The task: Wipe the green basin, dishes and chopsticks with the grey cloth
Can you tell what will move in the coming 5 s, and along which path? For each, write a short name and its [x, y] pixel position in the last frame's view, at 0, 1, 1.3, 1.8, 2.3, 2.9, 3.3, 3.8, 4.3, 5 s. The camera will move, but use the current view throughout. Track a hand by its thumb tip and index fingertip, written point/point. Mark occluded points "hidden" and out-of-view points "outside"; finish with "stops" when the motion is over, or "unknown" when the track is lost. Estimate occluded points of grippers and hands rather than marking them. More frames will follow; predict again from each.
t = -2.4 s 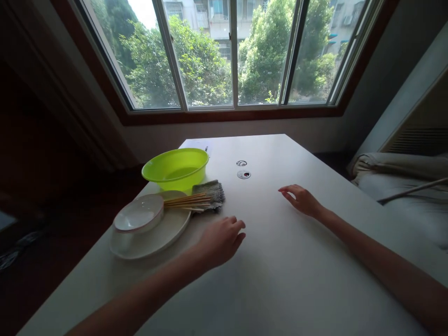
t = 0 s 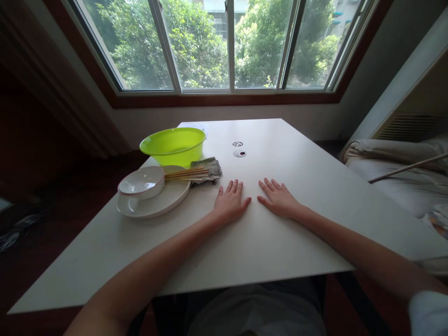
grey cloth: [206, 169] [206, 169] [206, 169] [206, 169] [206, 169] [206, 169] [203, 169] [239, 163] [263, 171] [256, 184]

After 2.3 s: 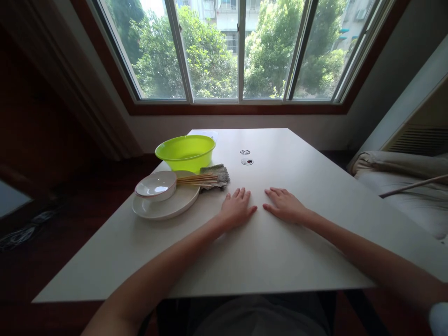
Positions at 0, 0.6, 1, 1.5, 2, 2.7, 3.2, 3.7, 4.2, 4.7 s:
grey cloth: [214, 176] [214, 176] [214, 176] [249, 173] [271, 181] [265, 192] [285, 177] [311, 183] [311, 188] [323, 189]
left hand: [256, 206]/[250, 193] [233, 201]/[231, 199] [231, 197]/[229, 197] [239, 193]/[239, 194] [266, 184]/[262, 181] [258, 188]/[255, 187] [253, 186]/[250, 187] [251, 190]/[249, 190] [248, 190]/[248, 190] [228, 169]/[229, 170]
right hand: [265, 204]/[266, 191] [222, 166]/[221, 159] [217, 173]/[219, 170] [256, 162]/[255, 163] [288, 175]/[283, 173] [279, 189]/[276, 187] [296, 173]/[295, 173] [320, 176]/[318, 176] [321, 181]/[325, 181] [283, 190]/[279, 189]

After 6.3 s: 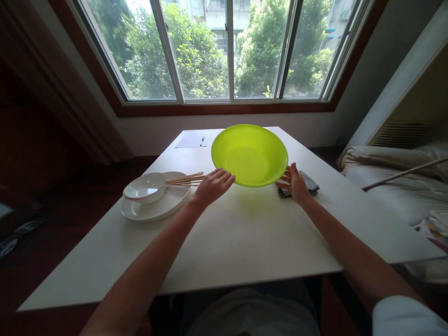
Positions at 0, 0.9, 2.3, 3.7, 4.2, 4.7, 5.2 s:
grey cloth: [301, 184] [301, 184] [301, 184] [301, 184] [291, 184] [290, 174] [281, 160]
green plastic basin: [249, 156] [250, 155] [242, 159] [238, 157] stops
left hand: [230, 180]/[235, 185] [222, 181]/[210, 166] [228, 188]/[215, 174] stops
right hand: [289, 162]/[278, 166] [276, 174]/[284, 169] [264, 183]/[271, 176] [302, 175]/[310, 174] [296, 182]/[305, 179] [299, 168]/[301, 166] [306, 158]/[309, 153]

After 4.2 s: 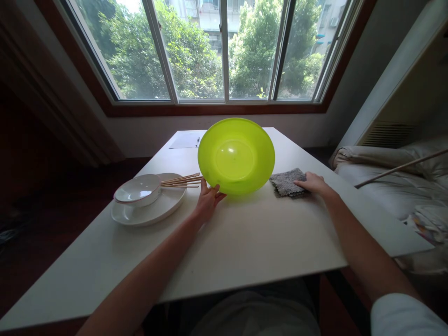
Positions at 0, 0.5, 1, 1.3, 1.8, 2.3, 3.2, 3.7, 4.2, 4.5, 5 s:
grey cloth: [290, 183] [292, 172] [291, 155] [251, 162] [230, 185] [233, 185] [230, 185] [229, 185] [233, 185] [232, 186] [238, 186]
right hand: [293, 181]/[302, 179] [296, 167]/[298, 165] [304, 156]/[306, 152] [271, 160]/[272, 155] [244, 195]/[237, 185] [234, 200]/[230, 187] [231, 200]/[226, 184] [229, 201]/[225, 183] [233, 202]/[228, 185] [231, 203]/[226, 184] [236, 201]/[233, 185]

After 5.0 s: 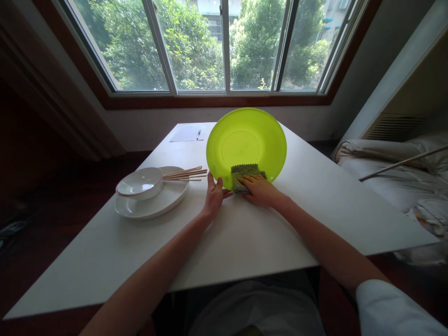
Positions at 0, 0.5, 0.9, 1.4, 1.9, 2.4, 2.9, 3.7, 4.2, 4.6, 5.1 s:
grey cloth: [247, 178] [250, 177] [251, 177] [256, 172] [243, 177] [248, 177] [241, 177] [248, 176] [244, 176] [241, 176] [254, 173]
right hand: [242, 194]/[238, 178] [244, 193]/[241, 178] [242, 193]/[240, 177] [251, 186]/[249, 176] [238, 194]/[234, 179] [246, 191]/[238, 180] [235, 190]/[230, 178] [246, 189]/[239, 179] [241, 190]/[235, 179] [240, 189]/[234, 179] [253, 188]/[246, 180]

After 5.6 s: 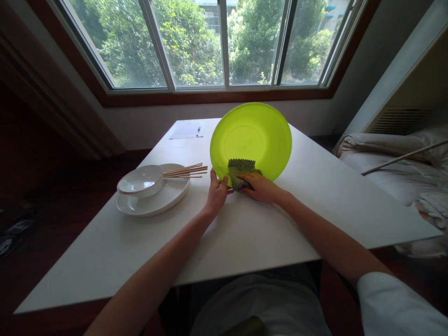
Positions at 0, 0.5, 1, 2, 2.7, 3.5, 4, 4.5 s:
grey cloth: [244, 173] [252, 170] [249, 171] [255, 168] [238, 171] [239, 171] [241, 172] [244, 172]
left hand: [230, 175]/[220, 167] [217, 171]/[213, 163] [214, 169]/[211, 165] [224, 177]/[221, 170] [225, 176]/[223, 171] [220, 172]/[222, 172] stops
right hand: [242, 189]/[237, 176] [252, 185]/[246, 177] [249, 186]/[242, 179] [255, 182]/[249, 174] [237, 186]/[229, 171] [237, 187]/[230, 173] [241, 187]/[234, 174] [242, 186]/[235, 173]

